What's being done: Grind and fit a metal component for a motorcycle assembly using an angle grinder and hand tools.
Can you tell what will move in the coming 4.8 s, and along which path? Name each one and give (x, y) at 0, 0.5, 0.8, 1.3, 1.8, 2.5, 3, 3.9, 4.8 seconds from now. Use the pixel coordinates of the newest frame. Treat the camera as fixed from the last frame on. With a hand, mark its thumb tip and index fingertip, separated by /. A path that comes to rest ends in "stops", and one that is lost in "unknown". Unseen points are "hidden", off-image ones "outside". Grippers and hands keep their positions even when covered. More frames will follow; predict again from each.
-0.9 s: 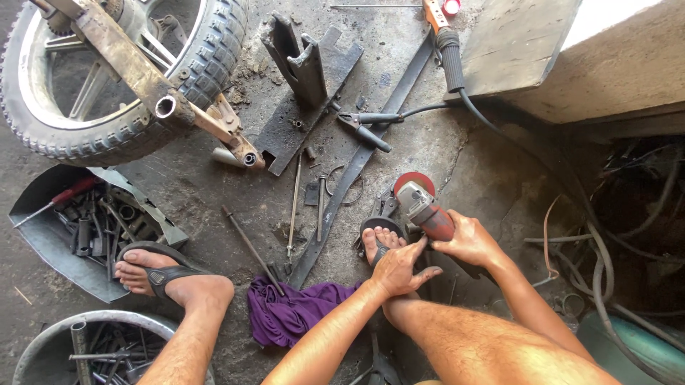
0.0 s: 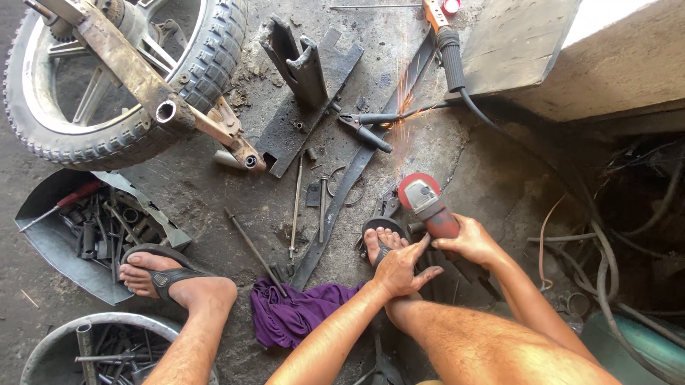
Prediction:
red and grey angle grinder: (431, 213) (431, 211) (429, 212) (426, 214) (434, 204) (435, 192) (447, 184) (445, 188) (433, 195)
metal locking pliers: (389, 206) (389, 206) (389, 206) (389, 206) (389, 206) (389, 206) (389, 206) (366, 222) (209, 250)
long thin metal rod: (296, 205) (296, 205) (296, 205) (296, 205) (296, 205) (296, 205) (296, 205) (296, 205) (283, 203)
left hand: (438, 272)/(428, 234) (433, 267)/(421, 230) (432, 267)/(420, 232) (432, 268)/(419, 233) (444, 280)/(423, 226) (441, 271)/(437, 232) (353, 230)/(350, 221) (353, 239)/(347, 232) (227, 262)/(232, 257)
right hand: (431, 248)/(440, 232) (424, 243)/(431, 232) (421, 245)/(428, 233) (418, 246)/(425, 234) (417, 234)/(428, 226) (430, 212)/(435, 206) (434, 205)/(456, 183) (438, 197)/(450, 186) (283, 219)/(285, 204)

